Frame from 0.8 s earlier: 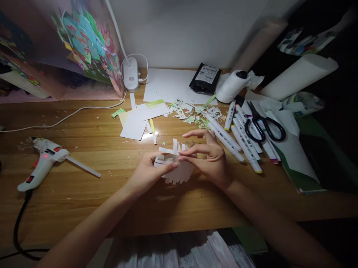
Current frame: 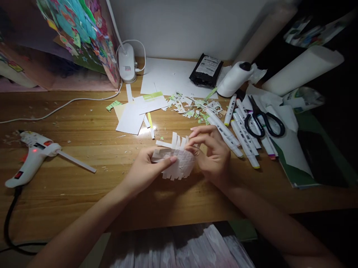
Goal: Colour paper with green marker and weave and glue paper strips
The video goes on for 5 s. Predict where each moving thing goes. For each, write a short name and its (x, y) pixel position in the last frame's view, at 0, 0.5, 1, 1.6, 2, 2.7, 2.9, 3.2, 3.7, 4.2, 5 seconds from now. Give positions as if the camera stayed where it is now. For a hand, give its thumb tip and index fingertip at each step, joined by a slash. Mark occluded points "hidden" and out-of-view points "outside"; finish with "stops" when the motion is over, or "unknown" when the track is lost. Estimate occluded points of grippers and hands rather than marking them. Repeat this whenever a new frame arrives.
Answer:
white woven paper strip mat: (176, 159) (179, 161) (181, 164) (183, 162) (178, 160) (181, 164) (182, 162) (178, 156) (176, 155) (167, 145) (168, 140)
left hand: (179, 157)/(176, 159) (180, 159)/(178, 156) (182, 161)/(179, 159) (181, 160)/(180, 157) (179, 158)/(179, 156) (181, 159)/(180, 157) (180, 158)/(179, 155) (176, 155)/(175, 153) (178, 154)/(176, 152) (166, 145)/(164, 141) (163, 137)/(168, 141)
right hand: (188, 145)/(188, 147) (185, 149)/(186, 136) (185, 149)/(181, 151) (215, 123)/(217, 129) (184, 158)/(183, 147) (188, 145)/(188, 149) (201, 132)/(204, 135) (218, 119)/(219, 121) (185, 145)/(190, 151) (203, 128)/(203, 131) (180, 155)/(181, 155)

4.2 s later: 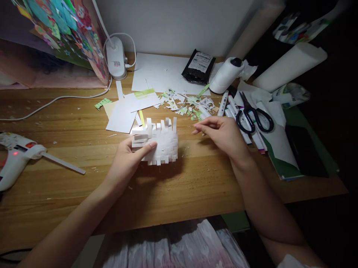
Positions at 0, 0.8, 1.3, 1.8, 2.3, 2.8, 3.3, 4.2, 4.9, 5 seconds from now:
white woven paper strip mat: (158, 143) (159, 139) (158, 131) (151, 127) (163, 137) (154, 139) (156, 141) (153, 139) (156, 141) (156, 140)
left hand: (157, 143)/(155, 140) (153, 136)/(159, 139) (151, 136)/(154, 134) (148, 133)/(148, 130) (154, 137)/(157, 133) (157, 140)/(148, 135) (159, 140)/(150, 136) (154, 138)/(147, 135) (158, 140)/(150, 137) (157, 139)/(150, 136)
right hand: (194, 126)/(195, 128) (171, 153)/(173, 153) (181, 136)/(182, 135) (181, 130)/(178, 128) (177, 145)/(178, 149) (177, 137)/(166, 142) (169, 146)/(171, 148) (160, 155)/(160, 157) (167, 143)/(174, 154) (167, 142)/(175, 156)

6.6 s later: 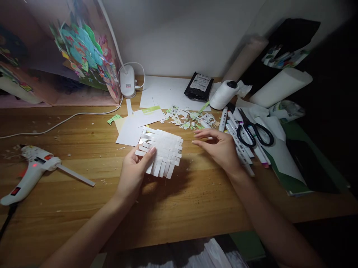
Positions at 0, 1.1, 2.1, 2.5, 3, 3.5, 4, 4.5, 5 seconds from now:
white woven paper strip mat: (162, 152) (169, 151) (167, 152) (167, 155) (169, 158) (168, 163) (169, 162) (168, 157) (168, 157)
left hand: (158, 149)/(157, 147) (169, 156)/(162, 148) (166, 155)/(160, 146) (170, 159)/(166, 150) (175, 162)/(168, 151) (172, 162)/(172, 156) (172, 162)/(168, 152) (173, 159)/(163, 147) (173, 159)/(166, 149)
right hand: (193, 140)/(195, 136) (169, 168)/(164, 158) (173, 167)/(170, 154) (176, 162)/(183, 137) (179, 155)/(178, 153) (177, 161)/(178, 161) (178, 159)/(180, 160) (179, 153)/(180, 155) (182, 152)/(182, 154)

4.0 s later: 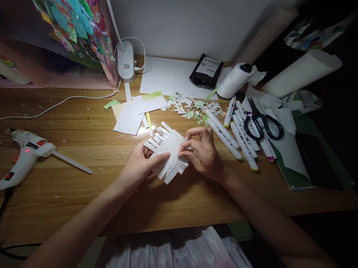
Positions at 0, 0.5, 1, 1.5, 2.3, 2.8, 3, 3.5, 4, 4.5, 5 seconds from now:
white woven paper strip mat: (169, 153) (169, 147) (169, 147) (169, 146) (167, 143) (166, 143) (167, 143) (178, 172) (173, 172) (170, 170) (172, 169)
left hand: (173, 152)/(168, 142) (174, 149)/(164, 137) (175, 149)/(166, 138) (172, 149)/(164, 138) (170, 146)/(164, 137) (171, 147)/(163, 138) (172, 149)/(167, 139) (165, 143)/(177, 162) (176, 160)/(175, 169) (176, 159)/(172, 168) (176, 158)/(175, 164)
right hand: (180, 150)/(181, 151) (181, 144)/(182, 145) (184, 142)/(184, 144) (201, 130)/(198, 133) (180, 144)/(180, 142) (178, 145)/(178, 144) (181, 142)/(181, 143) (182, 160)/(183, 159) (180, 167)/(178, 163) (175, 161)/(176, 161) (178, 159)/(178, 161)

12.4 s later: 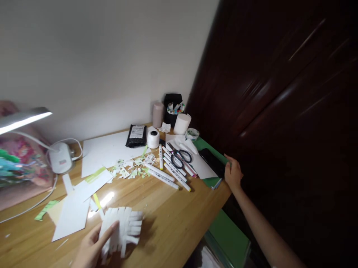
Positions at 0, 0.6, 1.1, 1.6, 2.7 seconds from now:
white woven paper strip mat: (119, 231) (118, 227) (120, 222) (135, 219) (132, 231)
left hand: (117, 220)/(116, 223) (111, 220)/(112, 220) (117, 218)/(115, 214) (133, 217)/(134, 210) (137, 214)/(130, 225)
right hand: (228, 164)/(225, 156) (233, 161)/(229, 157) (219, 165)/(220, 161) (136, 213)/(144, 205) (229, 153)/(224, 149)

